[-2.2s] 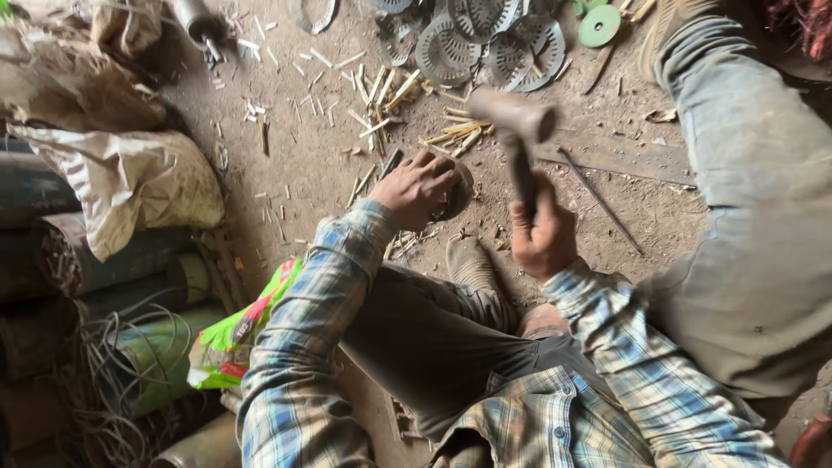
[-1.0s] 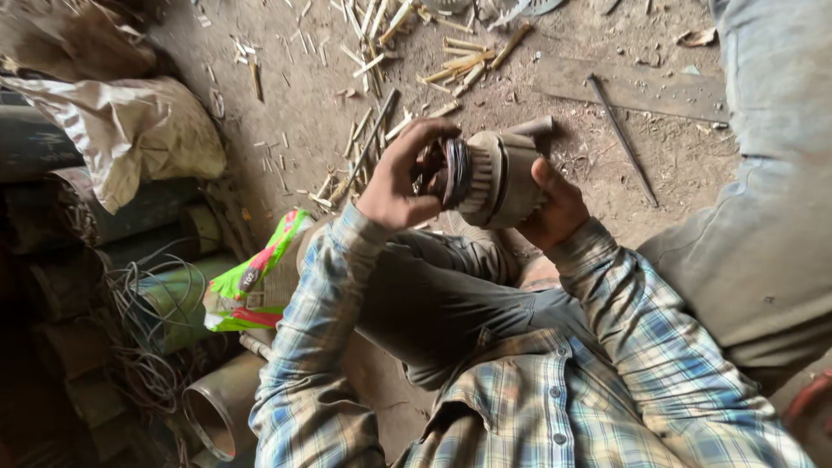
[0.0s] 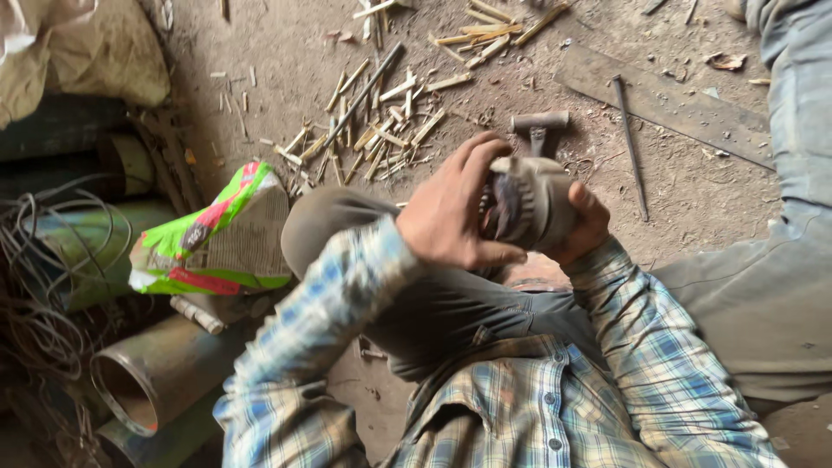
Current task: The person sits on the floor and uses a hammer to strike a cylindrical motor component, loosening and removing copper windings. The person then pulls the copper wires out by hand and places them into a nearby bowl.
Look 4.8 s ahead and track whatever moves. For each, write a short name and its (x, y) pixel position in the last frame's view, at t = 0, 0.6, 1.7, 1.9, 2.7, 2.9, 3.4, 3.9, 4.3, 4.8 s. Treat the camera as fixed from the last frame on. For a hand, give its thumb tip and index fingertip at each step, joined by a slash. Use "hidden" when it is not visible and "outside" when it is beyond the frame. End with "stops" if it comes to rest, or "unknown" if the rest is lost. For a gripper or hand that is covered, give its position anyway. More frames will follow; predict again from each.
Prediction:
cylindrical motor stator with copper windings: (523, 204) (511, 202) (472, 174) (470, 161) (475, 153) (468, 162) (471, 151) (462, 135) (453, 137) (448, 139)
metal hammer: (538, 140) (538, 140) (551, 137) (556, 124) (552, 173) (540, 156) (533, 161) (525, 166) (621, 192) (606, 168)
left hand: (517, 257)/(501, 136) (493, 236)/(468, 165) (461, 205)/(458, 138) (458, 162)/(456, 123) (464, 143)/(464, 111) (465, 156)/(470, 127) (455, 133)/(469, 106) (469, 156)/(451, 75) (468, 171)/(445, 98) (465, 165)/(430, 115)
right hand: (579, 181)/(509, 163) (571, 188)/(530, 131) (551, 178)/(564, 173) (561, 168)/(561, 170) (540, 199)/(555, 178) (539, 191)/(554, 182) (539, 195)/(549, 178) (537, 201)/(551, 168) (587, 230)/(605, 187) (582, 213)/(608, 162)

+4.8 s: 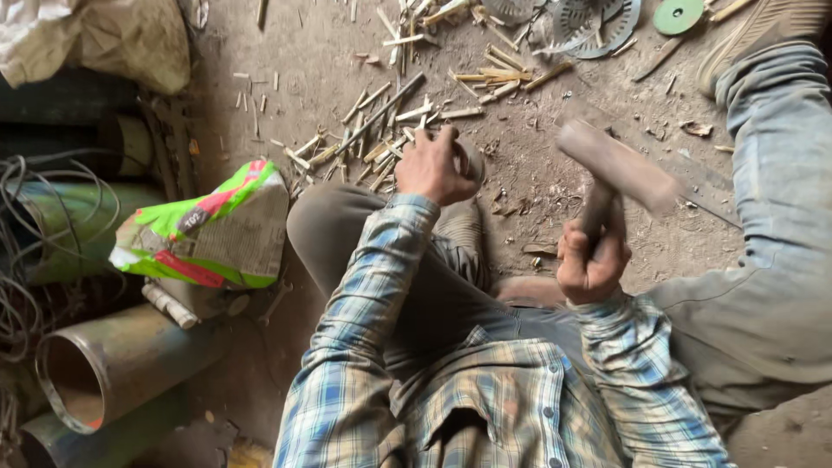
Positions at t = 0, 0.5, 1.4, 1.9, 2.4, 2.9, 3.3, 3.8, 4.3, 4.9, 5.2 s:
cylindrical motor stator with copper windings: (458, 160) (458, 160) (501, 195) (499, 169) (491, 151) (482, 162) (488, 164) (502, 164) (504, 169) (491, 170) (488, 172)
metal hammer: (602, 195) (561, 179) (549, 194) (549, 194) (549, 194) (549, 194) (554, 184) (539, 172) (537, 175) (540, 149) (528, 140)
left hand: (471, 185)/(444, 136) (463, 180)/(438, 139) (486, 202)/(468, 156) (500, 194)/(472, 136) (496, 178)/(476, 120) (457, 147)/(456, 142) (469, 148)/(468, 141) (479, 152)/(476, 140) (478, 156)/(478, 145) (470, 156)/(473, 144) (471, 158)/(471, 144)
right hand: (578, 233)/(602, 192) (556, 213)/(575, 190) (537, 211)/(522, 170) (550, 178)/(551, 175) (535, 184)/(541, 178) (516, 216)/(541, 221) (530, 202)/(535, 194) (538, 198)/(553, 181) (533, 189)/(549, 195) (527, 166)/(543, 179) (519, 156)/(538, 146)

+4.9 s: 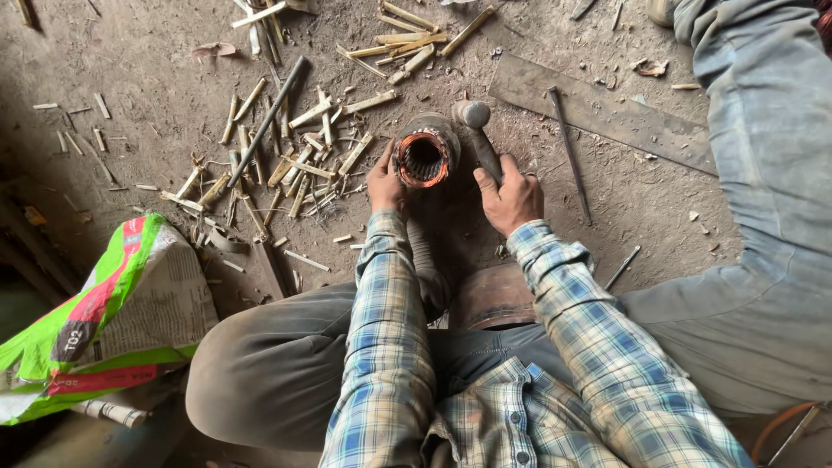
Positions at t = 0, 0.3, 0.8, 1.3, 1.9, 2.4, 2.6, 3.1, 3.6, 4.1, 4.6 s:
cylindrical motor stator with copper windings: (425, 152) (423, 154) (424, 152) (419, 157) (422, 156) (424, 155) (424, 154) (422, 153) (423, 154) (424, 157) (410, 165)
metal hammer: (482, 144) (467, 144) (491, 179) (490, 174) (486, 165) (498, 147) (505, 130) (464, 123) (501, 119) (500, 168) (488, 152)
left hand: (397, 142)/(395, 124) (399, 145)/(393, 126) (412, 153)/(395, 127) (421, 146)/(401, 120) (417, 154)/(401, 121) (421, 142)/(406, 116) (417, 150)/(407, 127) (422, 150)/(411, 129) (420, 143)/(408, 122) (432, 150)/(404, 124) (433, 148)/(400, 114)
right hand: (469, 158)/(489, 164) (459, 155)/(476, 130) (481, 187)/(500, 183) (482, 182)/(501, 181) (479, 182)/(498, 182) (492, 154)/(498, 157) (502, 133)/(493, 126) (468, 132)/(488, 128) (500, 131)/(509, 138) (497, 172)/(501, 171) (482, 156)/(508, 159)

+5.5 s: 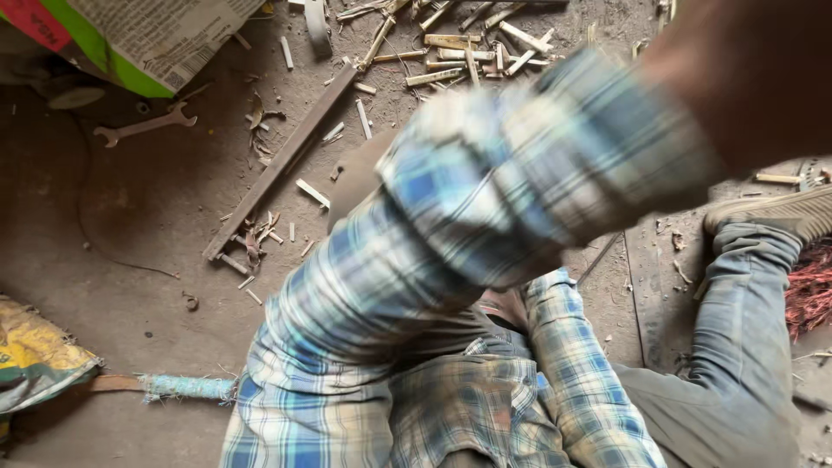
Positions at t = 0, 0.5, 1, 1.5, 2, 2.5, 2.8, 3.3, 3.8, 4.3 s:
cylindrical motor stator with copper windings: hidden hidden hidden hidden hidden (572, 162) (572, 162) (572, 162) (566, 159) (598, 172)
metal hammer: hidden hidden hidden hidden hidden (592, 180) (567, 195) (608, 217) (577, 198) (686, 259)
right hand: (547, 211)/(554, 211) (554, 224)/(560, 222) (570, 230)/(574, 227) (595, 210)/(598, 207) (609, 200)/(611, 196) (584, 201)/(590, 201) (561, 211)/(561, 218) (590, 219)/(588, 224) (559, 210)/(555, 220) (654, 283)/(643, 262)

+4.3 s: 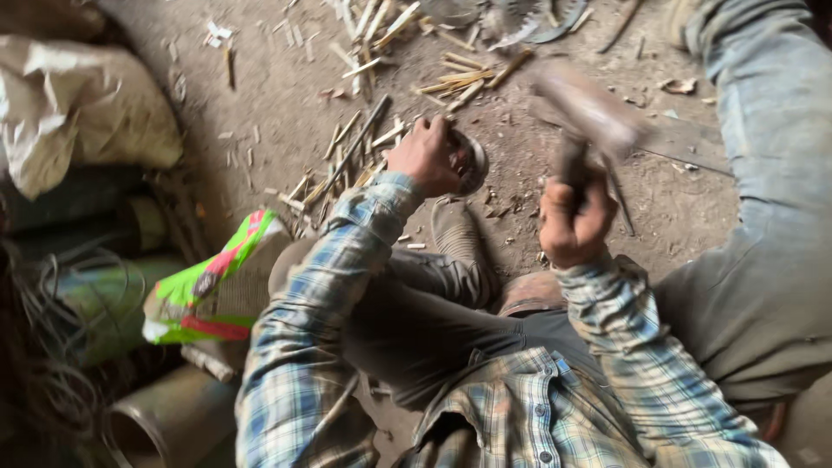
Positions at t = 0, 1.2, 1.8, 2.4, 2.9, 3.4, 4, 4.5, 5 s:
cylindrical motor stator with copper windings: (459, 161) (432, 174) (447, 190) (440, 191) (434, 173) (442, 172) (451, 157) (446, 164) (431, 154)
metal hammer: (576, 143) (542, 146) (577, 155) (549, 149) (547, 161) (548, 166) (569, 173) (590, 135) (527, 145)
left hand: (458, 182)/(439, 128) (424, 201)/(421, 153) (439, 186)/(452, 163) (449, 210)/(432, 156) (444, 178)/(405, 154) (408, 197)/(443, 144) (459, 183)/(432, 130) (460, 174)/(424, 134) (445, 166)/(411, 130)
right hand: (558, 189)/(559, 175) (534, 197)/(537, 184) (543, 200)/(542, 182) (545, 191)/(556, 184) (537, 199)/(554, 183) (545, 205)/(554, 194) (539, 190)/(536, 172) (556, 178)/(564, 149) (532, 184)/(537, 166)

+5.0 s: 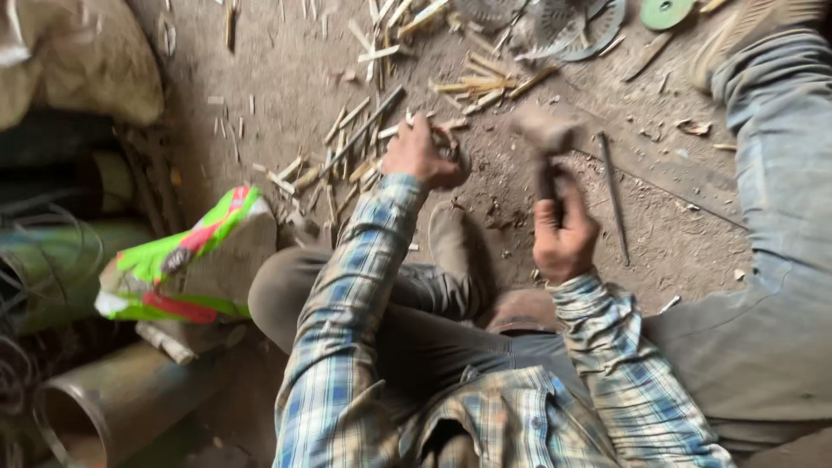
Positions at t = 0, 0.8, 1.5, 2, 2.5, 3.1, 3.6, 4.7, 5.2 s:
cylindrical motor stator with copper windings: (442, 156) (458, 172) (467, 169) (451, 174) (449, 169) (463, 173) (471, 173) (468, 154) (465, 161)
metal hammer: (546, 164) (555, 173) (597, 165) (557, 162) (528, 192) (538, 172) (523, 175) (511, 180) (586, 152)
left hand: (452, 170)/(422, 127) (472, 168)/(426, 161) (464, 183)/(457, 143) (449, 186)/(442, 145) (470, 181)/(438, 136) (444, 168)/(465, 139) (469, 190)/(456, 149) (471, 172)/(449, 142) (461, 181)/(433, 147)
right hand: (546, 205)/(552, 186) (544, 200)/(560, 178) (574, 210)/(578, 186) (551, 193)/(555, 193) (525, 213)/(538, 205) (536, 197)/(544, 200) (531, 199)/(537, 195) (524, 201)/(532, 194) (564, 169)/(560, 161)

